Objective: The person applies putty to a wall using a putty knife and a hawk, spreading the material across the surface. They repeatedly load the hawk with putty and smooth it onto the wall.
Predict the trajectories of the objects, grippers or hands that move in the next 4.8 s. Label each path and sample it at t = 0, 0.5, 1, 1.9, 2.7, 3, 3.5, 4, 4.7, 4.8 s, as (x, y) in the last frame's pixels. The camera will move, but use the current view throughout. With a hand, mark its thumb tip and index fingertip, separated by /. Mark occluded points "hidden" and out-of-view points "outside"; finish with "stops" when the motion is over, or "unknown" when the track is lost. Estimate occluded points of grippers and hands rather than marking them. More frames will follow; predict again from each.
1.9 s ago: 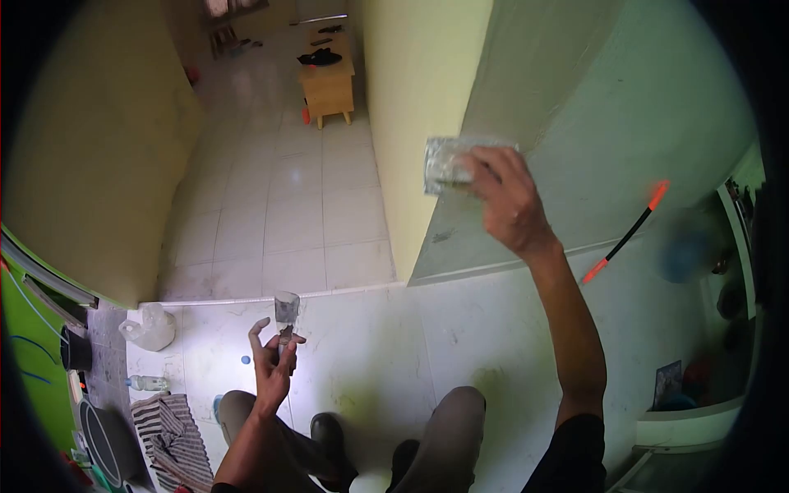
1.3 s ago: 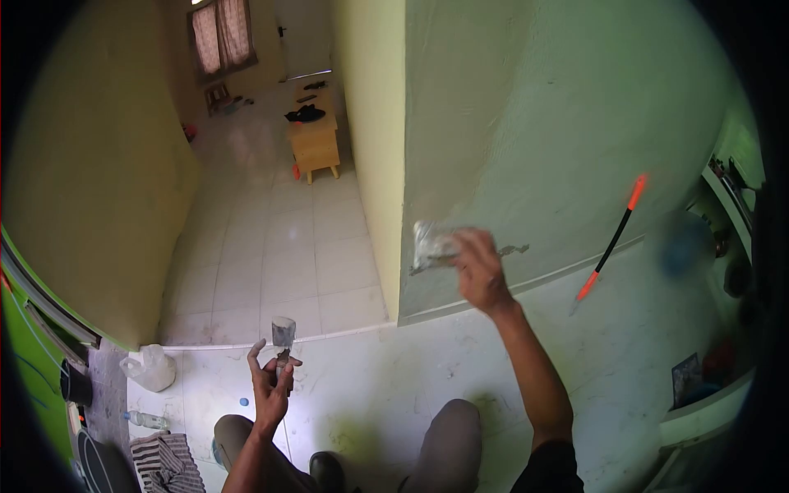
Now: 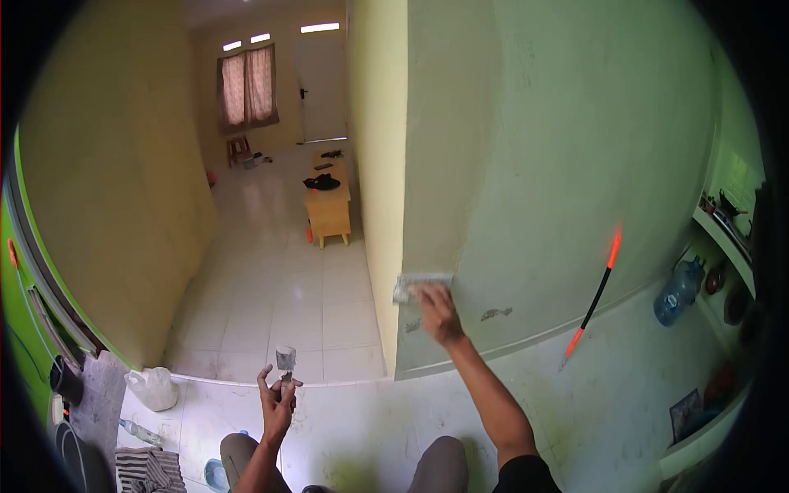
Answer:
rectangular plastering trowel: (420, 288) (466, 271) (476, 146) (376, 72) (413, 397) (396, 382) (348, 399) (295, 379) (256, 438) (258, 437)
narrow putty knife: (286, 369) (284, 365) (284, 368) (279, 363) (282, 365) (289, 383) (216, 484) (206, 438) (236, 428) (239, 428)
left hand: (293, 385)/(272, 367) (290, 378)/(272, 365) (289, 379)/(272, 365) (288, 377)/(269, 364) (287, 382)/(273, 364) (294, 405)/(266, 376) (223, 489)/(219, 482) (227, 455)/(212, 441) (241, 445)/(229, 427) (241, 445)/(231, 429)
right hand: (428, 303)/(417, 292) (473, 271)/(477, 267) (478, 143)/(489, 139) (391, 83)/(394, 78) (423, 396)/(412, 390) (413, 378)/(396, 372) (356, 390)/(345, 391) (306, 385)/(294, 378) (269, 437)/(255, 432) (271, 436)/(256, 430)

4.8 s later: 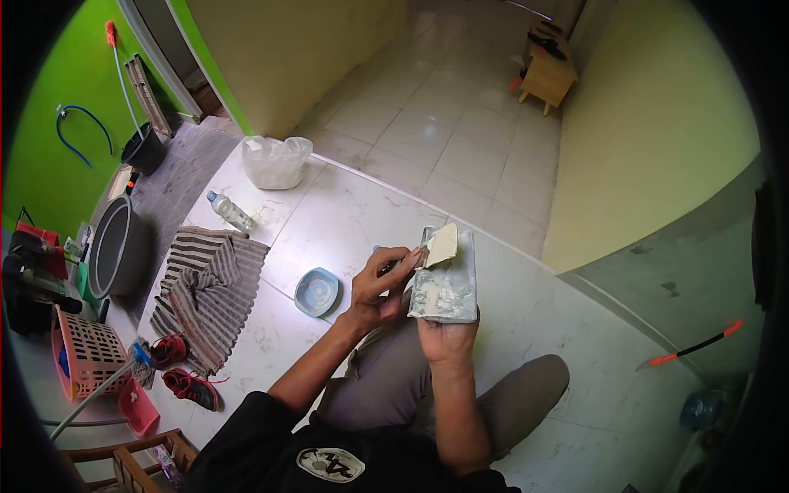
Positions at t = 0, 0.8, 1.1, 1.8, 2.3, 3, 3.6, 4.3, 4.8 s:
rectangular plastering trowel: (444, 276) (480, 270) (461, 285) (591, 271) hidden hidden hidden hidden hidden
narrow putty knife: (425, 254) (425, 261) (429, 278) (411, 254) (500, 255) (464, 239) (481, 246) stops
left hand: (404, 277)/(419, 252) (411, 272)/(419, 291) (416, 285)/(417, 307) (401, 255)/(407, 275) (493, 253)/(492, 275) (459, 251)/(458, 269) (476, 253)/(470, 277) (483, 269)/(487, 265) (482, 260)/(483, 262)
right hand: (465, 283)/(448, 265) (498, 278)/(482, 259) (477, 280)/(456, 264) (603, 282)/(597, 257) unknown

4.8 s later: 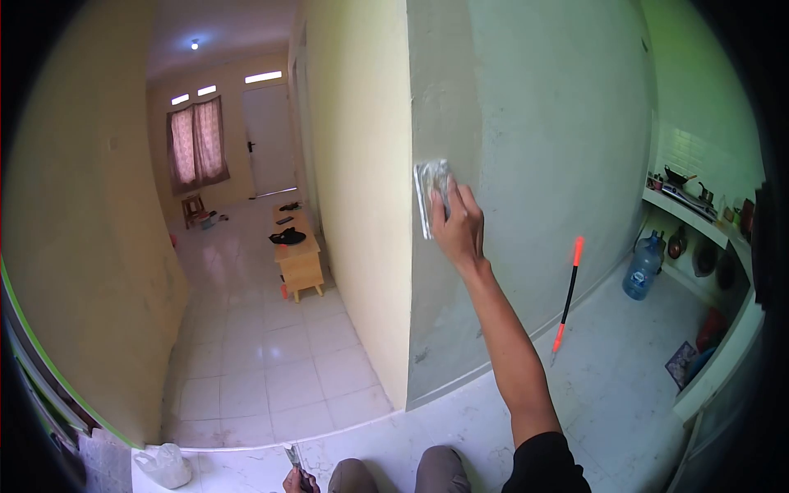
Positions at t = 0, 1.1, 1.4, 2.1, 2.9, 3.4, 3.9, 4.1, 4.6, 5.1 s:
rectangular plastering trowel: (433, 197) (434, 13) (437, 103) outside (430, 152) (434, 64) (421, 316) (448, 358) (416, 397) (422, 398)
narrow putty knife: (296, 462) (302, 445) (307, 446) (293, 451) (309, 442) (310, 441) (314, 449) (311, 468) outside (323, 467)
left hand: (304, 472)/(306, 472) (306, 453)/(314, 465) (319, 464)/(310, 448) (308, 467)/(298, 451) (308, 447)/(320, 462) (322, 456)/(308, 434) (316, 458)/(317, 456) (306, 472)/(319, 481) outside (331, 483)/(336, 479)
right hand: (438, 189)/(450, 175) (434, 2)/(448, 8) (441, 93)/(449, 88) outside (454, 149)/(447, 139) (445, 70)/(442, 53) (441, 319)/(430, 312) (462, 360)/(449, 348) (430, 389)/(410, 386) (429, 391)/(433, 395)

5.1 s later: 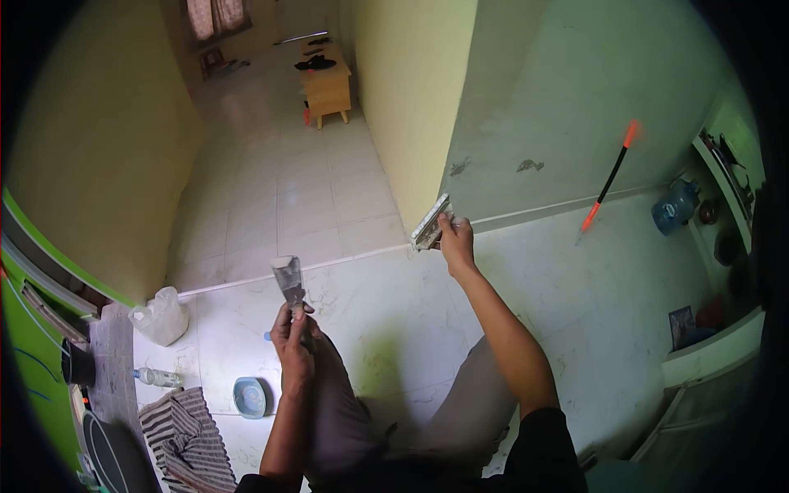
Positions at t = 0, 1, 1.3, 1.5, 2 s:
rectangular plastering trowel: (433, 223) (476, 159) (426, 242) (393, 269) (320, 270)
narrow putty knife: (293, 290) (323, 277) (334, 273) (334, 276) (178, 357)
left hand: (300, 312)/(308, 309) (330, 294)/(334, 293) (339, 288)/(344, 288) (336, 289)/(342, 289) (191, 376)/(200, 369)
right hand: (442, 215)/(445, 222) (481, 160)/(491, 168) (430, 236)/(435, 244) (400, 260)/(397, 266) (328, 261)/(320, 262)

